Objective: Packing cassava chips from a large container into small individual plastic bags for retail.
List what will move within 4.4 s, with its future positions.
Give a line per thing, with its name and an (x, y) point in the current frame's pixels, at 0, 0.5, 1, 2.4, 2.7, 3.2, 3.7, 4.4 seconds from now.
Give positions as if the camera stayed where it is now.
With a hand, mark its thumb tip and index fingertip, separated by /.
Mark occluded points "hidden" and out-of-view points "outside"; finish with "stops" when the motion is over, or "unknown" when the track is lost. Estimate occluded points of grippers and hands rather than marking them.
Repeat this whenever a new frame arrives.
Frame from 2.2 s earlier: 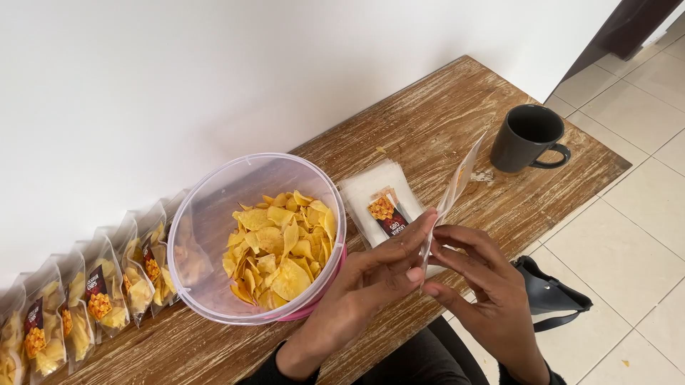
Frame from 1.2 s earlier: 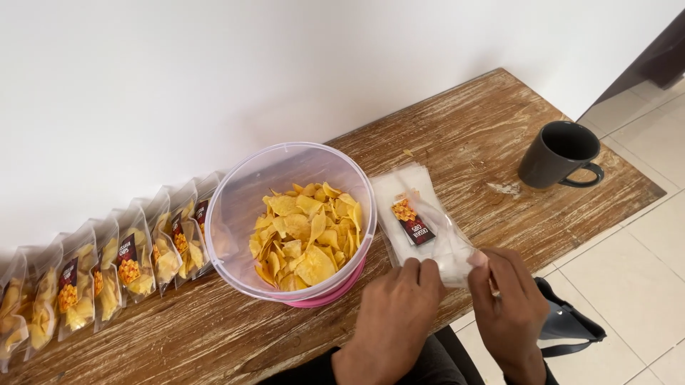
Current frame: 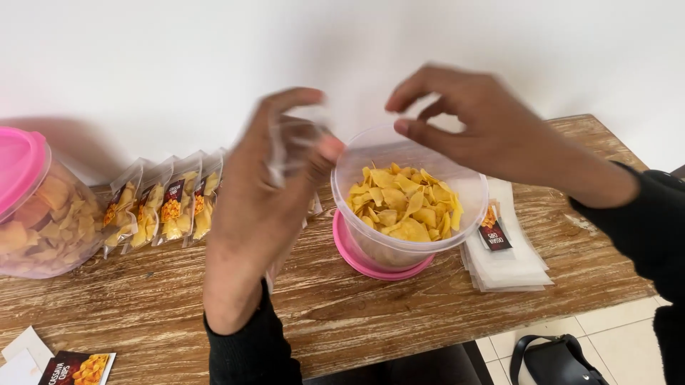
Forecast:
clear cassava chips bag: (291, 187) (258, 183) (306, 164) (377, 181) (360, 239) (369, 226) (324, 211) (329, 216)
handful of yellow cassava chips: hidden hidden hidden (452, 134) (414, 143) (385, 172) (338, 163) (346, 171)
left hand: (336, 149)/(324, 101) (237, 104)/(272, 79) (351, 152)/(335, 102) (429, 201)/(408, 136) (426, 185)/(413, 146) (416, 161)/(413, 125) (372, 132)/(345, 111) (340, 110)/(354, 120)
right hand: (397, 128)/(389, 113) (382, 218)/(374, 182) (381, 216)/(358, 165) (425, 168)/(420, 135) (432, 128)/(389, 139) (438, 106)/(399, 121) (382, 231)/(357, 197) (421, 148)/(413, 147)

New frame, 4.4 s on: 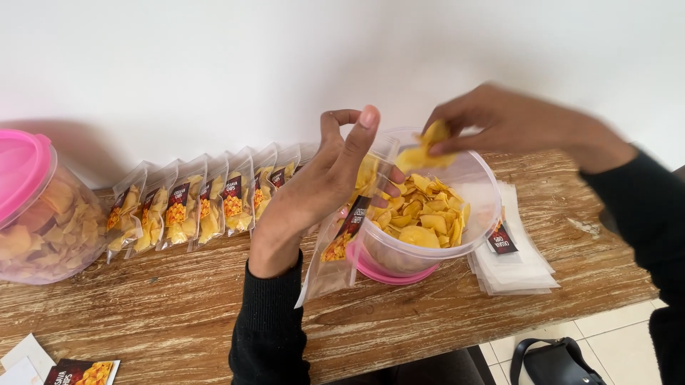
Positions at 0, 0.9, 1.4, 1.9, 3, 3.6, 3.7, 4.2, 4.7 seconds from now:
clear cassava chips bag: (348, 222) (399, 221) (408, 221) (411, 222) (405, 229) (413, 215) (409, 216) (400, 184) (363, 162)
handful of yellow cassava chips: (426, 150) (421, 123) (424, 138) (430, 151) hidden hidden hidden hidden hidden
left hand: (365, 116)/(369, 126) (401, 98)/(452, 128) (414, 113)/(453, 139) (417, 115)/(463, 158) (434, 115)/(464, 135) (422, 106)/(422, 96) (423, 104)/(436, 96) (445, 135)/(442, 124) (377, 112)/(360, 101)
right hand: (434, 153)/(425, 152) (434, 123)/(406, 129) (441, 136)/(411, 141) (450, 137)/(411, 128) (444, 160)/(414, 185) (464, 136)/(425, 158) (468, 183)/(416, 196) (443, 157)/(431, 176) (434, 239)/(392, 215)

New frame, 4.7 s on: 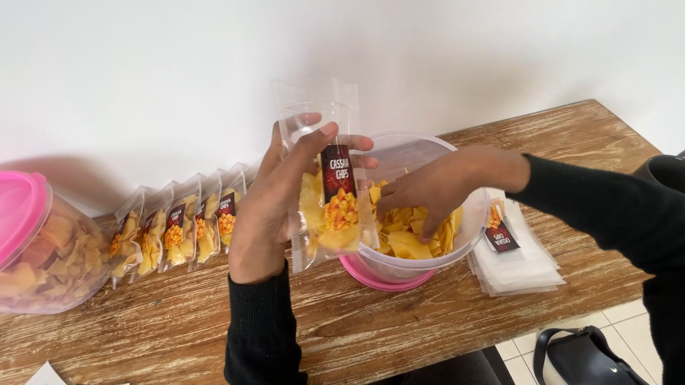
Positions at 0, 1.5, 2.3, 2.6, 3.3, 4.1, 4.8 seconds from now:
clear cassava chips bag: (326, 180) (377, 215) (381, 205) (381, 221) (370, 226) (233, 235) (329, 168)
handful of yellow cassava chips: hidden (421, 92) (396, 146) (394, 186) hidden hidden hidden
left hand: (329, 131)/(322, 116) (358, 120)/(409, 165) (355, 120)/(429, 134) (371, 129)/(449, 181) (385, 156)/(392, 158) (209, 134)/(218, 143) (314, 187)/(312, 172)
right hand: (422, 243)/(381, 221) (431, 82)/(420, 70) (418, 103)/(389, 116) (446, 154)/(387, 171) (417, 165)/(416, 168) (299, 159)/(291, 143) (320, 155)/(335, 139)

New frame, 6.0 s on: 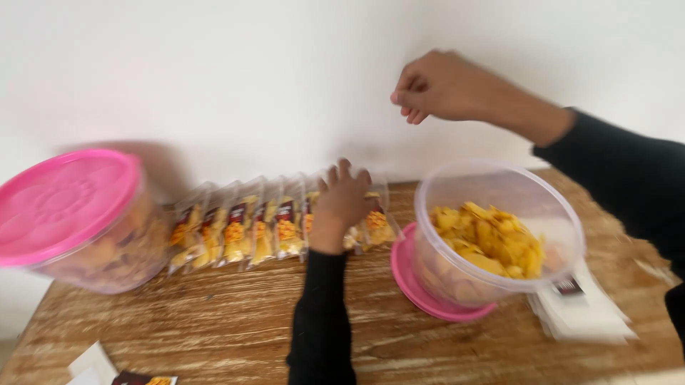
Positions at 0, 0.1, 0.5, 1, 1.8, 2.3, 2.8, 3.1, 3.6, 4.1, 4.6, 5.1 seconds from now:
clear cassava chips bag: (569, 289) (569, 289) (569, 289) (568, 269) (673, 271) (657, 291) (637, 347) (645, 336) (421, 225) (389, 221) (412, 236) (457, 244)
left hand: (375, 202)/(365, 184) (411, 185)/(407, 179) (645, 346)/(643, 338) (574, 309)/(564, 268) (647, 307)/(665, 273) (651, 331)/(632, 340) (654, 365)/(587, 370) outside (484, 191)/(479, 163) (445, 155)/(429, 152) (473, 160)/(455, 162) (449, 137)/(510, 245)
right hand: (394, 98)/(402, 109) (467, 124)/(470, 136) (608, 301)/(584, 286) (596, 306)/(577, 298) (649, 300)/(633, 294) outside outside/(651, 381) outside/(645, 347) (584, 111)/(538, 118) (496, 279)/(430, 248) (470, 271)/(433, 257) (525, 207)/(501, 197)

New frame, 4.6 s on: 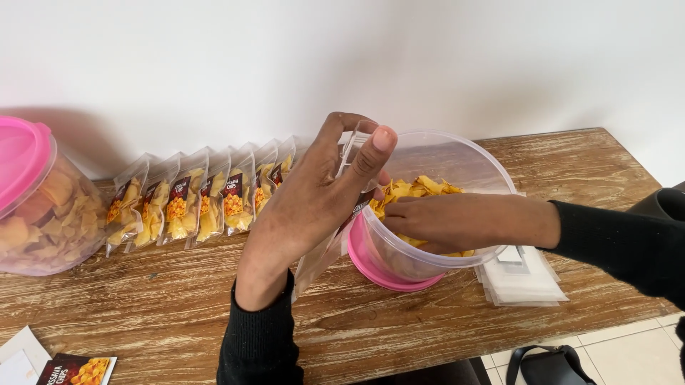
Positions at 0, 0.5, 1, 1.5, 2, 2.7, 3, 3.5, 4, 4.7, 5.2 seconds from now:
clear cassava chips bag: (340, 219) (391, 226) (421, 234) (415, 231) (424, 237) (438, 237) (434, 233) (437, 240) (435, 233) (392, 209) (400, 217)
handful of yellow cassava chips: hidden (463, 165) (505, 111) (482, 121) (481, 124) (471, 91) (478, 106) (462, 139) (444, 214) (401, 206) (409, 215)
left hand: (384, 140)/(385, 140) (369, 113)/(439, 227) (408, 118)/(466, 231) (407, 112)/(474, 200) (418, 118)/(478, 207) (429, 118)/(496, 202) (408, 116)/(489, 161) (430, 124)/(446, 124) (421, 120)/(492, 177) (374, 93)/(407, 128) (384, 97)/(449, 173)
right hand: (418, 250)/(382, 237) (467, 186)/(447, 176) (527, 133)/(485, 119) (498, 141)/(458, 137) (492, 140)/(452, 138) (472, 123)/(449, 97) (477, 140)/(458, 112) (483, 154)/(456, 156) (466, 160)/(446, 172) (457, 238)/(435, 219) (465, 181)/(451, 179)

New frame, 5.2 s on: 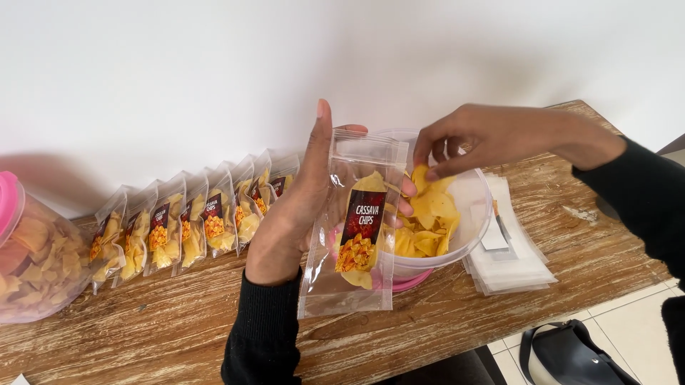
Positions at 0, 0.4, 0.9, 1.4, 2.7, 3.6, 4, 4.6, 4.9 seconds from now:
clear cassava chips bag: (356, 222) (369, 231) (356, 232) (373, 241) (378, 234) (385, 240) (370, 250) (339, 227) (339, 220)
handful of yellow cassava chips: (365, 219) (378, 226) (363, 229) (382, 235) hidden hidden hidden hidden hidden
handful of yellow cassava chips: (430, 188) (433, 99) (421, 105) (408, 125) (405, 157) (411, 189) hidden hidden hidden
left hand: (320, 107)/(403, 171) (346, 117)/(387, 148) (333, 114)/(411, 198) (351, 118)/(432, 155) (375, 117)/(417, 159) (385, 126)/(422, 144) (402, 154)/(406, 140) (364, 193)/(337, 122) (317, 130)/(354, 131)
right hand: (432, 174)/(420, 173) (449, 76)/(430, 58) (438, 94)/(426, 75) (427, 104)/(411, 86) (420, 145)/(429, 123) (414, 171)/(402, 168) (474, 206)/(401, 222) (421, 205)/(411, 191) (417, 193)/(405, 185)

